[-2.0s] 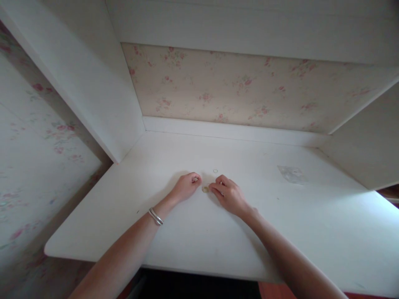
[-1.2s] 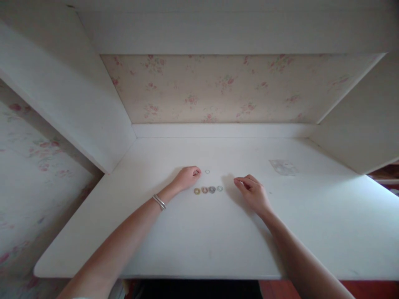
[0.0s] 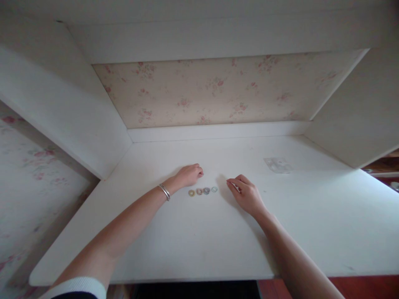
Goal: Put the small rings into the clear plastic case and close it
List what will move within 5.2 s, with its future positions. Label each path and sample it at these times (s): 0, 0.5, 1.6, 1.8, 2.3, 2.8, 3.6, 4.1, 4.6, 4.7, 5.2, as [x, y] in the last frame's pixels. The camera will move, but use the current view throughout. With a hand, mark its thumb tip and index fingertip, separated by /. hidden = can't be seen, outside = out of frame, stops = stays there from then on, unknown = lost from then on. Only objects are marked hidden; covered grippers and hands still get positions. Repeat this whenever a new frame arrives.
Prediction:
clear plastic compartment case: [277, 165] [277, 165] [277, 165] [277, 165] [235, 162] [191, 176] [192, 178] [188, 178] [187, 175] [186, 175] [185, 178]
clear plastic lid: [277, 164] [277, 164] [277, 164] [277, 164] [235, 160] [192, 175] [192, 176] [189, 176] [187, 173] [186, 174] [197, 166]
small pale green ring: [203, 174] [216, 183] [212, 189] stops
left hand: [201, 175]/[201, 177] [213, 184]/[213, 186] [185, 180]/[186, 181] [185, 181]/[186, 181] [186, 181]/[185, 173] [192, 188]/[184, 167] [191, 190]/[185, 169] [192, 188]/[185, 170] [191, 186]/[183, 166] stops
right hand: [230, 184]/[226, 184] [229, 184]/[225, 185] [269, 164]/[277, 159] [271, 167]/[282, 160] [232, 166]/[239, 160] [190, 184]/[195, 173] [192, 184]/[199, 171] [193, 183]/[192, 173] [191, 183]/[190, 172] [191, 184]/[189, 173] [202, 175]/[200, 168]

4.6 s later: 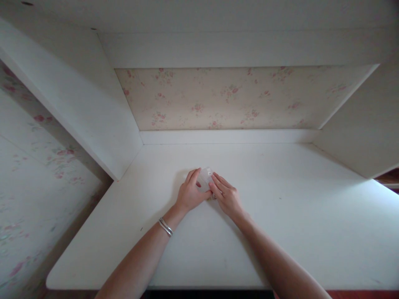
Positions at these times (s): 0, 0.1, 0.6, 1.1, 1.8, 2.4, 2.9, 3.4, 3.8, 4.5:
clear plastic compartment case: [205, 179] [204, 179] [203, 182] [198, 176] [206, 178] [209, 180] stops
clear plastic lid: [206, 177] [206, 177] [217, 170] [249, 170] [249, 180] stops
left hand: [210, 190]/[202, 169] [210, 190]/[201, 169] [210, 189]/[200, 170] [204, 180]/[193, 166] [208, 187]/[199, 170] [209, 190]/[202, 172] [205, 190]/[206, 176] [207, 189]/[208, 182] [207, 186]/[209, 183] [207, 206]/[210, 199]
right hand: [212, 186]/[209, 176] [211, 187]/[208, 176] [223, 179]/[219, 172] [261, 168]/[256, 172] [258, 177]/[258, 179] [227, 182]/[225, 184] [211, 200]/[210, 203] [215, 192]/[211, 193] [223, 179]/[221, 180] [217, 176]/[215, 176]

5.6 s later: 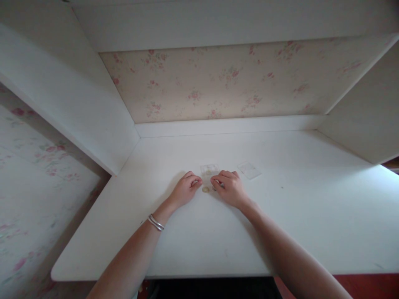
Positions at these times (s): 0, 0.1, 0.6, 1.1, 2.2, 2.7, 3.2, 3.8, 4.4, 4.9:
small yellow ring: [201, 182] [200, 179] [203, 168] [208, 170] stops
small yellow ring: [206, 189] [206, 189] hidden hidden [208, 190] [207, 189] [202, 177] [209, 168] hidden hidden
left hand: [202, 181]/[203, 184] [201, 179]/[201, 181] [202, 167]/[202, 168] [205, 166]/[206, 167] [207, 190]/[208, 193] [205, 184]/[205, 187] [201, 175]/[201, 179] [208, 164]/[207, 167] [210, 180]/[211, 183] [208, 178]/[208, 177]
right hand: [213, 181]/[211, 182] [210, 187]/[209, 188] [210, 192]/[209, 194] [210, 189]/[206, 190] [213, 168]/[210, 167] [218, 172]/[215, 173] [209, 192]/[208, 193] [208, 193]/[208, 196] [217, 170]/[214, 171] [222, 166]/[220, 167]

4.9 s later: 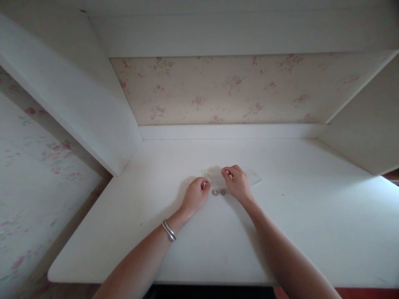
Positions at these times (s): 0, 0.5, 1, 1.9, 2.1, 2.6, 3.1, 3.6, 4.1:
small pinkish-brown ring: [215, 192] [215, 192] [215, 192] [215, 192] [217, 194] [217, 195] [215, 194] [215, 175] [217, 172]
left hand: [209, 182]/[209, 182] [208, 182]/[211, 179] [206, 183]/[208, 180] [207, 192]/[212, 190] [214, 194]/[216, 193] [215, 197]/[217, 197] [215, 190]/[215, 192] [214, 175]/[214, 174] [215, 169]/[217, 171]
right hand: [224, 171]/[221, 172] [228, 175]/[224, 178] [225, 180]/[221, 180] [219, 188]/[216, 191] [223, 178]/[218, 178] [225, 172]/[221, 171] [225, 177]/[220, 176] [216, 200]/[217, 200] [219, 194]/[217, 199]

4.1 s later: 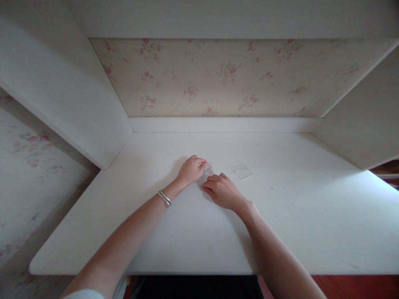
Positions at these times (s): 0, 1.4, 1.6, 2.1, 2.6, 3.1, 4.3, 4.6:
small pinkish-brown ring: hidden [204, 190] [202, 191] [202, 191] [202, 191] [202, 191] [207, 167] [210, 166]
left hand: [205, 163]/[207, 165] [204, 189]/[203, 191] [203, 187]/[202, 189] [200, 173]/[199, 178] [207, 162]/[207, 165] [202, 172]/[202, 174] [207, 167]/[206, 169] [210, 164]/[210, 165]
right hand: [207, 188]/[205, 192] [215, 169]/[213, 170] [213, 171]/[210, 172] [209, 181]/[207, 184] [208, 189]/[207, 193] [217, 171]/[214, 173] [218, 184]/[216, 186] [221, 184]/[218, 186]

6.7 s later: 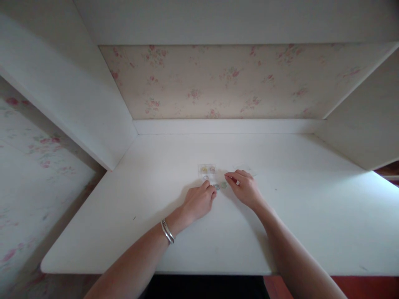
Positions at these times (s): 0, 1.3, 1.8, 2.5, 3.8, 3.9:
small blue-grey ring: [216, 187] [214, 186] [216, 187] [207, 177] stops
left hand: [216, 193]/[215, 195] [211, 187]/[211, 187] [216, 192]/[218, 188] [206, 178]/[207, 178] [213, 193]/[215, 192] [214, 194]/[215, 193]
right hand: [228, 177]/[225, 178] [215, 178]/[212, 176] [225, 173]/[222, 172] [222, 180]/[219, 181] [220, 174]/[216, 173] [224, 174]/[221, 173]

